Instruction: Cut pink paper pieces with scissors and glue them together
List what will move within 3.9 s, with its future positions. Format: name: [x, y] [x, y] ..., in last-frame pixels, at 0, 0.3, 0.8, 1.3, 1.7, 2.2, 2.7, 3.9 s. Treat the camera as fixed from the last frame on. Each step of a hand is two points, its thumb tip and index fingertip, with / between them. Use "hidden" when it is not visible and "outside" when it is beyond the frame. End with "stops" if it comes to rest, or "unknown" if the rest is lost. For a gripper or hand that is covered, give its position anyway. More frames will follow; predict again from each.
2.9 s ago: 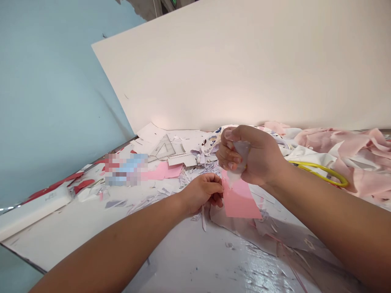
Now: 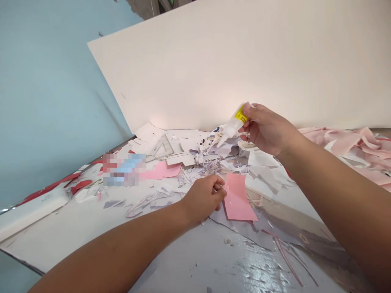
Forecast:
glue bottle with yellow label: [236, 121] [242, 134] [261, 172] [262, 176] [261, 187] [266, 193] [277, 219] [285, 211]
white glue nozzle cap: [222, 140] [224, 129] [240, 165] [239, 167] hidden hidden hidden hidden
left hand: [225, 190]/[225, 187] [217, 186]/[223, 185] [221, 176]/[212, 172] [207, 173]/[204, 159] [234, 187]/[245, 176] [246, 173]/[255, 165] [254, 188]/[257, 192] [261, 197]/[278, 177]
right hand: [243, 106]/[247, 113] [248, 132]/[248, 134] [264, 164]/[265, 180] [265, 167]/[271, 186] [262, 174]/[272, 204] [264, 185]/[269, 213] [281, 229]/[273, 235] [296, 244]/[283, 228]

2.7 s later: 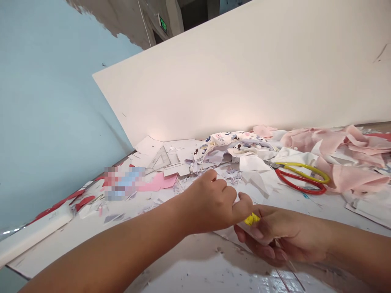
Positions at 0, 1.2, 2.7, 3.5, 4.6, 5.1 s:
glue bottle with yellow label: [250, 222] [258, 214] [256, 200] [255, 199] [252, 194] [252, 189]
white glue nozzle cap: hidden hidden [251, 173] [245, 177] [220, 149] hidden
left hand: [230, 194]/[234, 198] [232, 202]/[245, 182] [263, 177]/[261, 175] [264, 204]/[265, 176] [231, 153]/[223, 149] [199, 186]/[195, 181]
right hand: [252, 231]/[248, 237] [266, 244]/[256, 230] [255, 225]/[257, 218] [245, 223]/[252, 221] [239, 208]/[249, 208] [239, 199]/[244, 196]

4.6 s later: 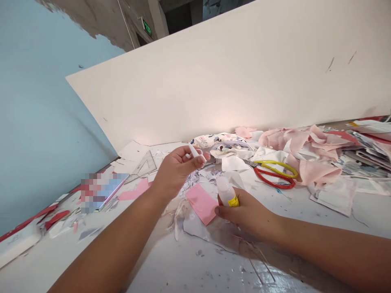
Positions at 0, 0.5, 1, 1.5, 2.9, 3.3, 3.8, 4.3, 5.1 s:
glue bottle with yellow label: [228, 195] [228, 190] [225, 193] [224, 199] [223, 194] [223, 194] [224, 182] [221, 193] [218, 197]
pink paper rectangle: [203, 203] [203, 203] [203, 203] [203, 203] [205, 207] [203, 206] [195, 193] [190, 185] [192, 191]
left hand: [204, 157]/[199, 153] [181, 191]/[178, 186] [179, 185]/[187, 185] [180, 195]/[188, 195] [199, 212]/[205, 194] [199, 211]/[204, 189] [193, 202]/[193, 174] [193, 197]/[187, 169] [195, 203]/[196, 177]
right hand: [216, 209]/[225, 209] [216, 201]/[221, 197] [216, 200]/[222, 199] [222, 205]/[224, 199] [219, 202]/[219, 197] [217, 202]/[218, 196] [227, 191]/[226, 182] [227, 200]/[221, 193] [225, 205]/[219, 197]

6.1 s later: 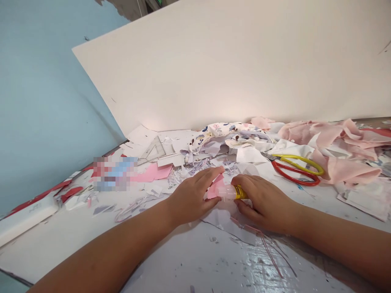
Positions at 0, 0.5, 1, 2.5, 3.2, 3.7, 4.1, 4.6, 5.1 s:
glue bottle with yellow label: [233, 192] [232, 195] [230, 198] [236, 170] [237, 170] [239, 170] [239, 170] [237, 175] [237, 179]
pink paper rectangle: [216, 187] [219, 187] [220, 183] [214, 181] [218, 195] stops
white glue nozzle cap: hidden hidden hidden hidden hidden hidden hidden [203, 163] [217, 169]
left hand: [219, 197]/[225, 170] [222, 196]/[228, 171] [222, 195]/[225, 165] [213, 193]/[206, 160] [200, 171]/[196, 150] [164, 182]/[166, 185] [187, 170]/[186, 169] [210, 163]/[203, 163] [219, 164]/[213, 168]
right hand: [242, 200]/[234, 193] [242, 202]/[233, 196] [239, 206]/[232, 196] [237, 177]/[241, 175] [237, 176]/[245, 177] [238, 176]/[244, 176] [239, 177]/[240, 172] [238, 184]/[236, 172] [240, 188]/[236, 176]

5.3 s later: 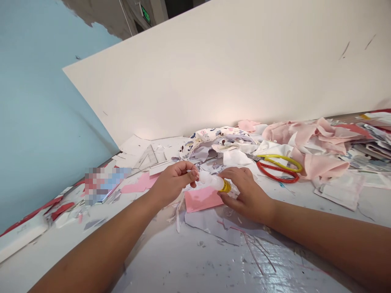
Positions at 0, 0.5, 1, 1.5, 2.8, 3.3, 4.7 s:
glue bottle with yellow label: [219, 184] [222, 186] [222, 189] [220, 192] [219, 185] [218, 190] [229, 185]
white glue nozzle cap: [200, 177] [203, 177] [201, 181] [200, 184] [207, 183] [202, 185] [229, 165]
left hand: [200, 171]/[197, 175] [203, 177]/[198, 178] [198, 182]/[201, 172] [197, 190]/[201, 181] [200, 183]/[207, 183] [204, 190]/[201, 189] [185, 190]/[181, 197]
right hand: [223, 192]/[218, 180] [223, 194]/[217, 180] [222, 196]/[214, 184] [223, 200]/[213, 186] [221, 193]/[212, 182] [220, 198]/[213, 182] [221, 185]/[229, 190]

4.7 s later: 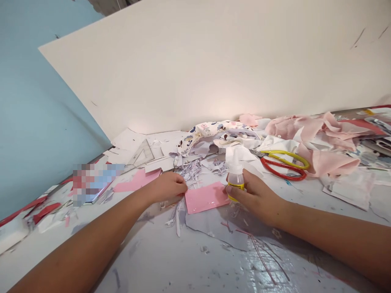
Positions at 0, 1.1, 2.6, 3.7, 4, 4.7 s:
glue bottle with yellow label: [235, 185] [242, 150] [203, 160] [203, 158] [202, 156] [203, 153]
pink paper rectangle: [206, 198] [197, 189] stops
white glue nozzle cap: [235, 163] [225, 154] [209, 178] [207, 176] [207, 173] [206, 168]
left hand: [185, 189]/[181, 197] [177, 184]/[175, 192] stops
right hand: [227, 184]/[235, 190] [235, 158]/[237, 144] [201, 161]/[199, 154] [200, 159]/[200, 151] [199, 157]/[199, 150] [199, 153]/[201, 146]

